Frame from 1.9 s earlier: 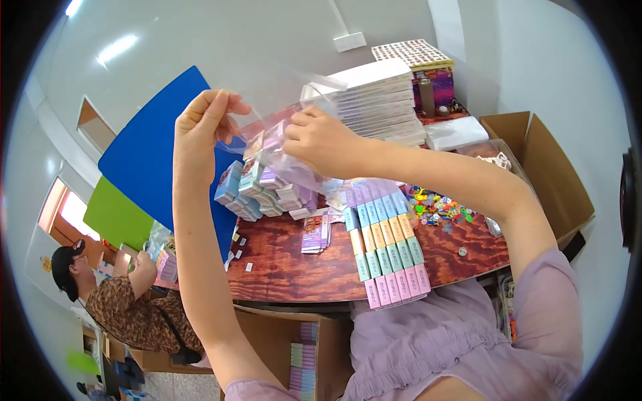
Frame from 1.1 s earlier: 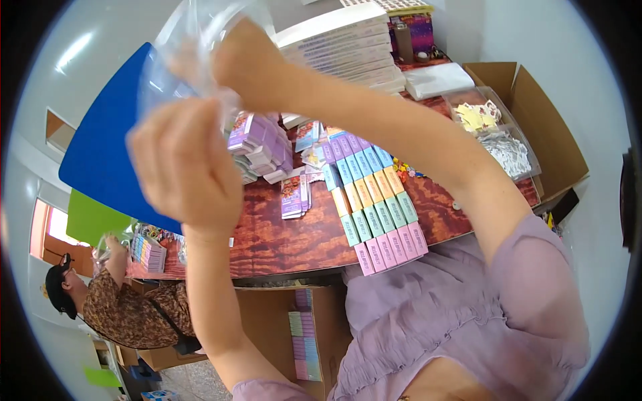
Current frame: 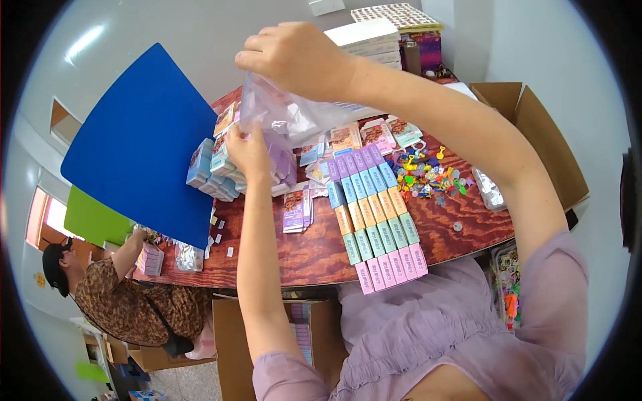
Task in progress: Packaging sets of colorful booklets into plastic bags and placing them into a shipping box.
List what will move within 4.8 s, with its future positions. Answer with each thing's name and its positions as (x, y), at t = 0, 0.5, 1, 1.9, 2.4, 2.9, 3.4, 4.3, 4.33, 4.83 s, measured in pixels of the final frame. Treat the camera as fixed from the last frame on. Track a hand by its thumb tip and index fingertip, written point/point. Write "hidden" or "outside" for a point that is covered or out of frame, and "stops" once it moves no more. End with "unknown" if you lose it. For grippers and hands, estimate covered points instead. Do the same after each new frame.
clear plastic bag: (291, 112) (312, 158) (345, 149) (344, 158) (341, 159) (344, 159) (344, 157) (339, 174) stops
white tray of pastel booklet boxes: (373, 214) (373, 214) (373, 214) (380, 234) (381, 239) (384, 238) (383, 245) (382, 250) (383, 250) (387, 248)
left hand: (257, 127)/(242, 123) (301, 158)/(291, 143) (325, 191)/(322, 181) (324, 201)/(325, 195) (328, 188)/(341, 182) (359, 199)/(349, 196) (347, 213)/(340, 204) (325, 221)/(328, 214) (326, 224)/(329, 217) (320, 214)/(306, 205)
right hand: (262, 74)/(256, 68) (318, 143)/(316, 137) (395, 171)/(390, 172) (390, 187)/(380, 186) (392, 192)/(380, 184) (372, 169)/(371, 175) (357, 156)/(367, 146) (379, 195)/(377, 201) (380, 198)/(379, 205) (383, 168)/(381, 147)

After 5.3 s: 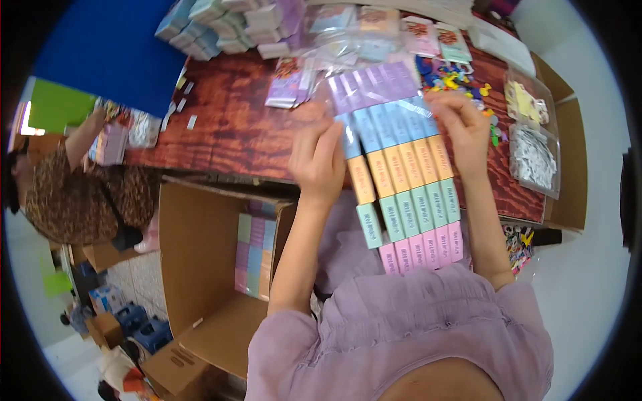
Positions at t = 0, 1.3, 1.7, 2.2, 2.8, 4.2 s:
clear plastic bag: (366, 65) (379, 113) (390, 148) (406, 142) outside (394, 22)
white tray of pastel booklet boxes: (401, 168) (401, 168) (401, 168) (402, 143) outside (361, 60)
left hand: (335, 134)/(338, 123) (352, 162)/(341, 160) (350, 221)/(346, 225) (348, 177)/(342, 188) outside unknown
right hand: (439, 109)/(433, 107) (428, 132)/(424, 126) (446, 196)/(443, 190) (461, 151)/(460, 141) outside unknown

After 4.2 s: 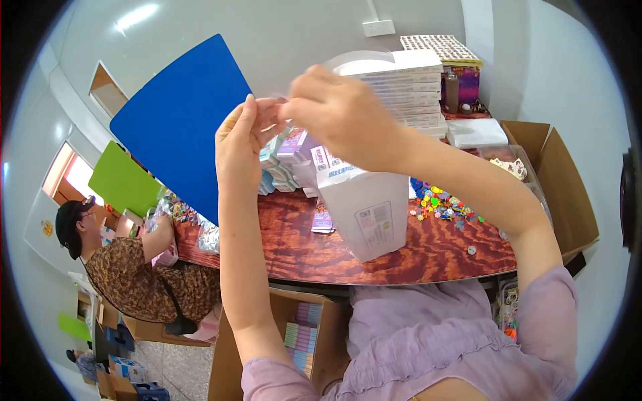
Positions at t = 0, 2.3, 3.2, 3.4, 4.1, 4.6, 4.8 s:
clear plastic bag: (359, 185) (351, 165) (341, 172) (341, 172) (344, 179) (334, 181) (330, 181)
left hand: (244, 100)/(268, 103) (248, 121)/(256, 124) (233, 120)/(241, 113) (232, 121)/(241, 114) (244, 116)/(251, 121) unknown

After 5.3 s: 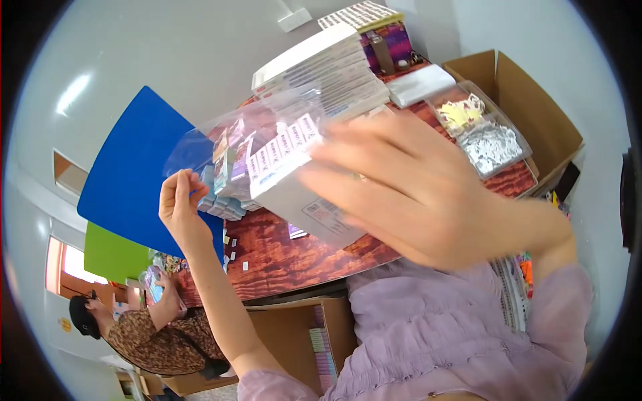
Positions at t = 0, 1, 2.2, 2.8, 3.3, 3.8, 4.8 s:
clear plastic bag: (281, 160) (293, 172) (307, 198) (301, 187) (297, 183) (300, 179) (326, 171)
white tray of pastel booklet boxes: (306, 185) (306, 185) (306, 185) (306, 185) (306, 185) (306, 185) (327, 177)
left hand: (181, 175)/(188, 173) (184, 164)/(186, 157) (281, 156)/(272, 167) (259, 200)/(252, 188) (289, 204)/(297, 212) (272, 206)/(284, 217) (294, 186)/(276, 135)
right hand: (369, 210)/(332, 183) (228, 77)/(221, 78) (308, 180)/(293, 173) (323, 190)/(315, 181) (327, 200)/(327, 193) (315, 199)/(320, 193) (340, 116)/(344, 108)

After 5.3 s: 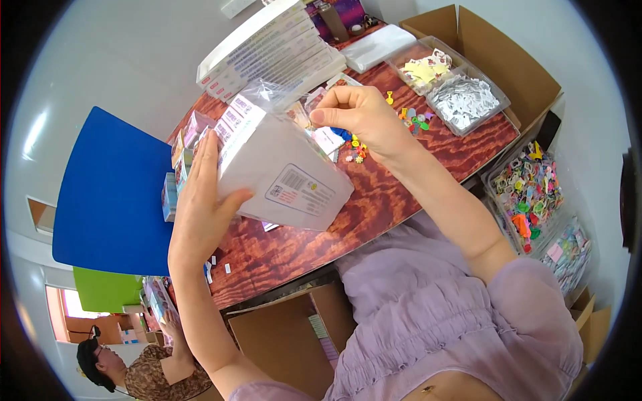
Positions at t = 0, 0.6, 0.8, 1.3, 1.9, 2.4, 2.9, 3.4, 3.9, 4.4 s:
clear plastic bag: (281, 165) (279, 164) (276, 163) (243, 172) (250, 180) (255, 179) (256, 174) (255, 170) (260, 181) (370, 215)
white tray of pastel booklet boxes: (283, 170) (281, 161) (277, 158) (238, 172) (243, 181) (243, 184) (250, 177) (253, 171) (254, 181) (367, 213)
left hand: (237, 192)/(215, 134) (240, 206)/(220, 138) (243, 202)/(217, 140) (216, 214)/(156, 177) (234, 239)/(239, 244) (220, 207)/(224, 204) (215, 182)/(209, 163) (216, 207)/(212, 190) (228, 236)/(218, 195) (300, 265)/(337, 231)
right hand: (312, 117)/(316, 120) (267, 120)/(266, 112) (272, 109)/(267, 112) (257, 146)/(229, 121) (265, 151)/(230, 136) (265, 149)/(231, 138) (267, 156)/(229, 134) (261, 191)/(288, 91) (317, 131)/(294, 115) (431, 178)/(414, 172)

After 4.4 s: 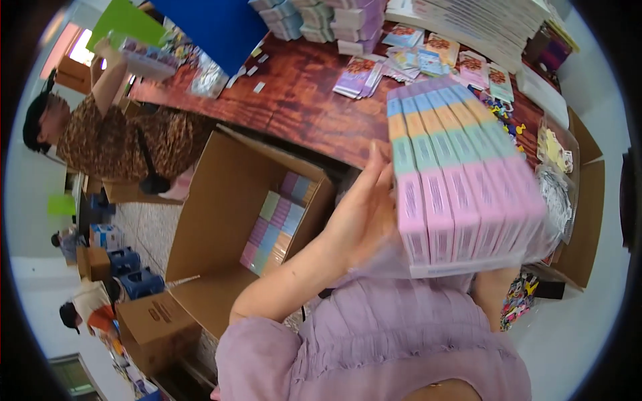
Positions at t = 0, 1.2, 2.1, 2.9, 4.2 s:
clear plastic bag: (459, 180) (253, 176) (339, 136) (354, 130) (272, 218)
white tray of pastel booklet boxes: (459, 175) (253, 176) (339, 136) (357, 129) (270, 217)
left hand: (381, 149)/(422, 158) (224, 236)/(243, 210) (329, 185)/(306, 135) (335, 240)/(322, 213) (257, 223)/(268, 220)
right hand: (513, 213)/(503, 193) (369, 155)/(322, 152) (414, 165)/(391, 116) (410, 153)/(394, 134) (263, 206)/(266, 204)

